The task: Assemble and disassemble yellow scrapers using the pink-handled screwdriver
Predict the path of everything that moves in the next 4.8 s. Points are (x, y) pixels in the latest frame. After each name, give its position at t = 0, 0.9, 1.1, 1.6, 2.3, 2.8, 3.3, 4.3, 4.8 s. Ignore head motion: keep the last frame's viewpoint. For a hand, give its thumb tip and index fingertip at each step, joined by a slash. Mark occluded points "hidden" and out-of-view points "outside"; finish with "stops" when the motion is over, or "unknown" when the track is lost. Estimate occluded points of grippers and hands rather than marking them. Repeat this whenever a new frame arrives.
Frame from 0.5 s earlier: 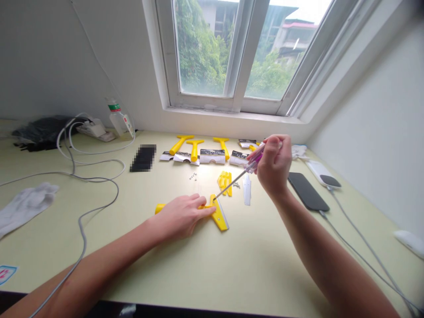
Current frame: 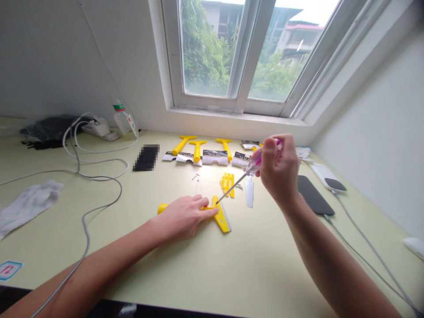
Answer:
pink-handled screwdriver: (251, 169) (253, 162) (252, 163) (249, 165) (250, 165) (250, 160) (250, 162) (285, 156) (279, 156)
right hand: (266, 139)/(265, 145) (253, 148)/(247, 148) (260, 144)/(253, 142) (251, 156)/(251, 154) (253, 148)/(249, 148) (252, 148)/(251, 149) (252, 150)/(252, 148) (287, 138)/(292, 137) (284, 141)/(290, 138)

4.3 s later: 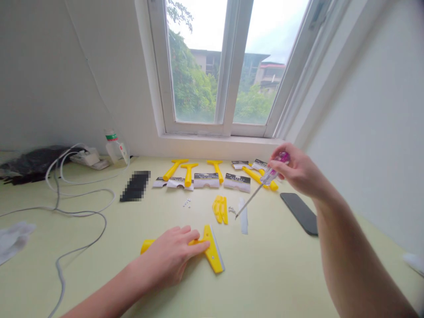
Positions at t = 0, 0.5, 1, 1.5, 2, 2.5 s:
pink-handled screwdriver: (264, 181) (261, 180) (265, 179) (269, 175) (277, 174) (280, 176)
left hand: (191, 255)/(210, 248) (191, 254)/(209, 247) (200, 245)/(210, 233) (234, 217)/(232, 212) (231, 212)/(234, 216) (230, 211)/(234, 214)
right hand: (267, 162)/(272, 161) (265, 164)/(270, 161) (269, 160)/(277, 157) (275, 160)/(277, 155) (280, 159)/(286, 155) (283, 160)/(289, 155)

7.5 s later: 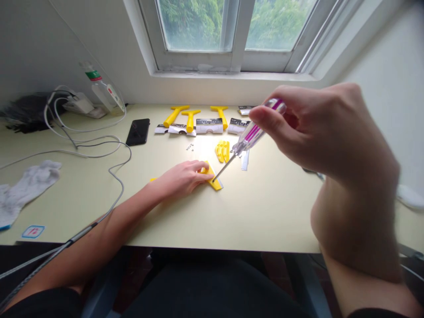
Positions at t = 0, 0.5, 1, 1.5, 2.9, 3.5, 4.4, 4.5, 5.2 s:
yellow scraper: (202, 172) (200, 173) (200, 173) (200, 173) (198, 177) (198, 177) (171, 158) (171, 158) (160, 155)
pink-handled screwdriver: (241, 147) (252, 146) (250, 144) (247, 144) (281, 113) (287, 109) (290, 175) stops
left hand: (205, 179)/(215, 181) (206, 179)/(215, 180) (206, 180)/(215, 180) (206, 180)/(215, 180) (233, 155)/(234, 159) (225, 156)/(222, 156) (184, 160)/(187, 140) (184, 160)/(187, 140) (174, 141)/(171, 130)
right hand: (261, 114)/(258, 122) (266, 119)/(254, 115) (267, 108)/(267, 115) (258, 139)/(251, 117) (308, 88)/(320, 73) (307, 81)/(330, 45) (221, 191)/(200, 169) (220, 190)/(200, 168) (227, 179)/(218, 155)

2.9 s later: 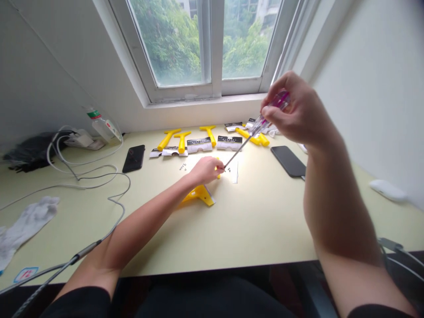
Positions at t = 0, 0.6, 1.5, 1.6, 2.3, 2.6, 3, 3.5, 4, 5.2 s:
yellow scraper: (191, 195) (191, 195) (166, 181) (166, 181) (156, 179) (154, 174) (193, 151) (228, 142) (222, 140) (222, 140)
pink-handled screwdriver: (256, 131) (259, 127) (272, 184) stops
yellow blade clamp plate: hidden hidden (202, 194) (202, 194) (204, 192) (203, 190) (202, 190) (204, 190) (211, 172) (207, 170)
left hand: (223, 171)/(224, 174) (214, 173)/(212, 172) (177, 180)/(179, 162) (177, 180)/(179, 162) (167, 164)/(164, 154) (163, 158)/(161, 153) (203, 140)/(197, 138) (232, 125)/(227, 127) (198, 163)/(198, 164) (209, 180)/(211, 164)
right hand: (265, 114)/(269, 103) (262, 109)/(270, 85) (214, 208)/(193, 187) (213, 206)/(193, 186) (219, 194)/(209, 172) (213, 207)/(198, 186) (212, 205)/(197, 184) (211, 204)/(193, 181) (217, 188)/(210, 168) (210, 182)/(209, 164)

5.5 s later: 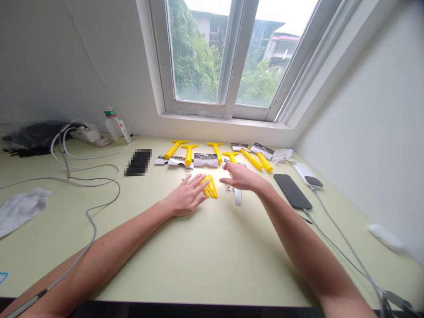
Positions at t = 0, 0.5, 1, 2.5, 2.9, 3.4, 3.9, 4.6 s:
yellow scraper: (252, 160) (252, 160) (249, 156) (189, 193) (196, 193) (194, 197) (197, 194) (203, 210)
black and white cardboard sleeve: (239, 148) (239, 148) (240, 146) (190, 167) (205, 173) (212, 179) (212, 179) (211, 200)
left hand: (206, 198)/(210, 183) (206, 198)/(214, 186) (206, 198)/(214, 186) (193, 194)/(203, 189) (197, 201)/(204, 202) (195, 202)/(191, 176) (195, 201)/(188, 175) (196, 198)/(196, 199)
right hand: (221, 180)/(225, 171) (236, 168)/(237, 164) (252, 161)/(256, 162) (241, 183)/(245, 192) (251, 186)/(256, 189) (224, 164)/(224, 161) (222, 170)/(219, 161) (216, 183)/(210, 158)

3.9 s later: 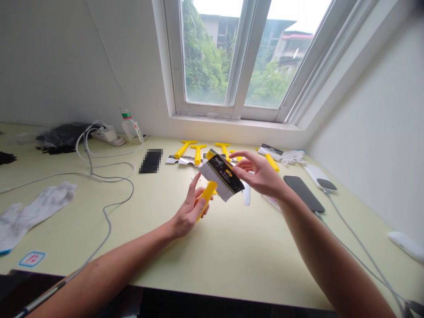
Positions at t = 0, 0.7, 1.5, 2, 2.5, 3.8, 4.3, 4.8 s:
yellow scraper: (210, 189) (217, 203) (341, 115) (338, 116) (335, 118) (315, 125) (247, 167) (207, 213)
black and white cardboard sleeve: (222, 177) (222, 196) (254, 160) (253, 155) (255, 155) (264, 167) stops
left hand: (206, 197)/(199, 172) (207, 194)/(207, 195) (249, 159)/(249, 157) (250, 164)/(251, 156) (264, 168)/(259, 170) (288, 195)/(290, 189) unknown
right hand: (232, 168)/(229, 160) (227, 181)/(221, 156) (377, 118)/(420, 101) unknown

